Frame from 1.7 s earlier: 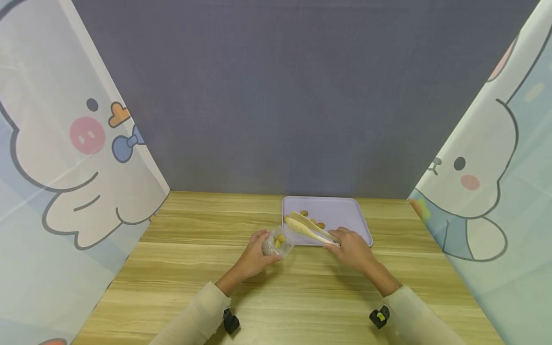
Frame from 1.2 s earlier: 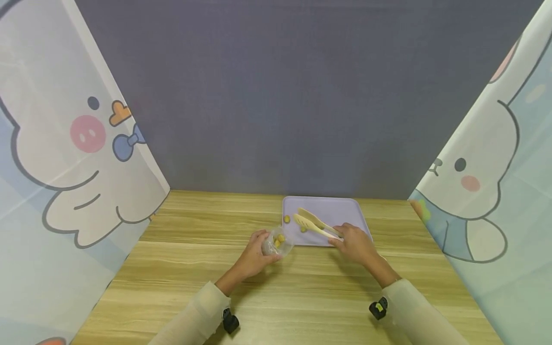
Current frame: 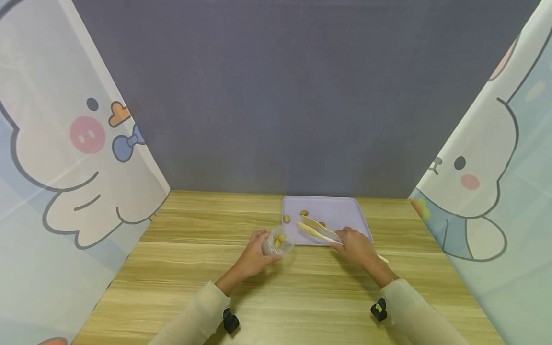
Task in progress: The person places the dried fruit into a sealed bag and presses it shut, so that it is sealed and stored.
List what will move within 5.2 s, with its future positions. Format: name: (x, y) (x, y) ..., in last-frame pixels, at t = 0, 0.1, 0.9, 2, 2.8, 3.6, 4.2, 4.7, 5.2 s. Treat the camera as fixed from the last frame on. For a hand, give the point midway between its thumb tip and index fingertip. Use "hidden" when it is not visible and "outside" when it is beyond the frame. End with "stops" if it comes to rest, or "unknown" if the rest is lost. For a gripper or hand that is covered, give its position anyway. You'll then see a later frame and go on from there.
cream plastic tongs: (323, 231) (322, 231) (323, 232) (320, 227) (311, 231) (306, 237) (306, 224) stops
right hand: (335, 243) (335, 243) (336, 243) (335, 239) (327, 243) (321, 249) (319, 237) (316, 236) (314, 237)

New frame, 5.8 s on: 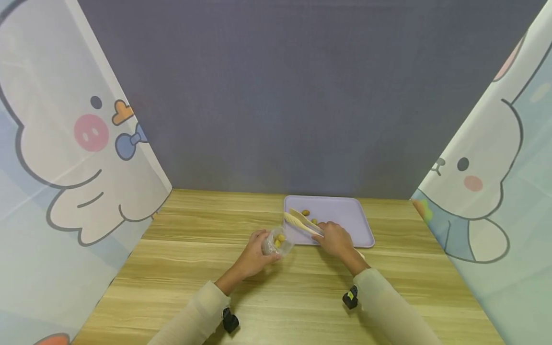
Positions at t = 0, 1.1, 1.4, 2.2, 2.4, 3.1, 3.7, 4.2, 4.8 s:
cream plastic tongs: (305, 224) (305, 225) (306, 224) (309, 225) (310, 224) (315, 226) (321, 230) (316, 239) (313, 239)
yellow-brown dried fruit: (288, 218) (288, 218) (288, 217) (288, 216) (290, 216) (291, 218) (292, 221) (287, 231) hidden
right hand: (316, 238) (316, 237) (316, 236) (318, 235) (322, 237) (327, 240) (333, 245) (331, 255) (328, 255)

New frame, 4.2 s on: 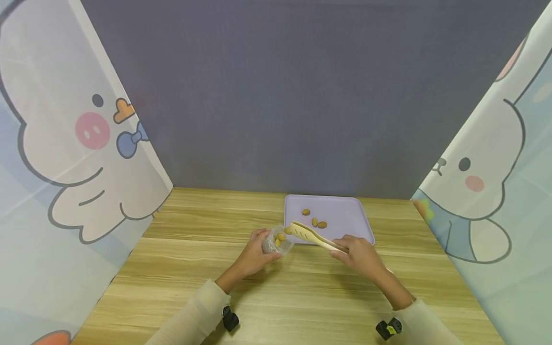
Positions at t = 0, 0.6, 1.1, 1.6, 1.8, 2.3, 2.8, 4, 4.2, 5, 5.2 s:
cream plastic tongs: (317, 239) (315, 239) (326, 226) (330, 225) (330, 226) (328, 225) (328, 225) (336, 231) (336, 232) (336, 229) (335, 227)
right hand: (332, 254) (329, 254) (339, 242) (344, 240) (343, 241) (342, 239) (342, 239) (351, 246) (351, 247) (351, 243) (349, 242)

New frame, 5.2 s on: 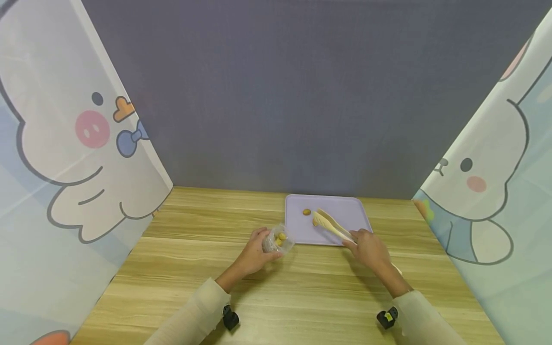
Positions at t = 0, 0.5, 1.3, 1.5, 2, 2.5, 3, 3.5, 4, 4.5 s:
cream plastic tongs: (336, 227) (329, 226) (317, 232) (314, 233) (306, 237) (307, 233) (317, 224) (326, 222) (329, 223) (329, 225)
right hand: (350, 242) (344, 241) (331, 246) (328, 248) (321, 251) (322, 248) (331, 239) (338, 238) stops

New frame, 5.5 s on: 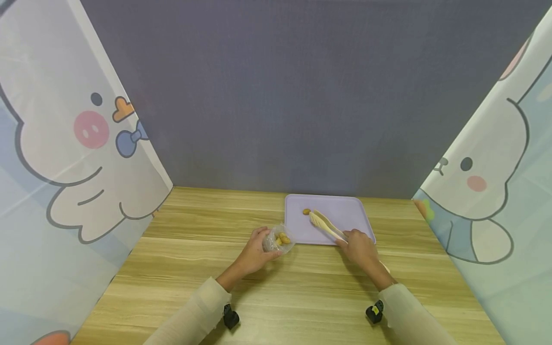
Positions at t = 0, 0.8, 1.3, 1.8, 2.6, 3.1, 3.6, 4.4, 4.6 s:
cream plastic tongs: (329, 227) (325, 223) (319, 227) (313, 232) (305, 237) (307, 227) (315, 218) (322, 216) (322, 216)
right hand: (342, 241) (338, 239) (332, 241) (326, 247) (318, 253) (321, 244) (328, 233) stops

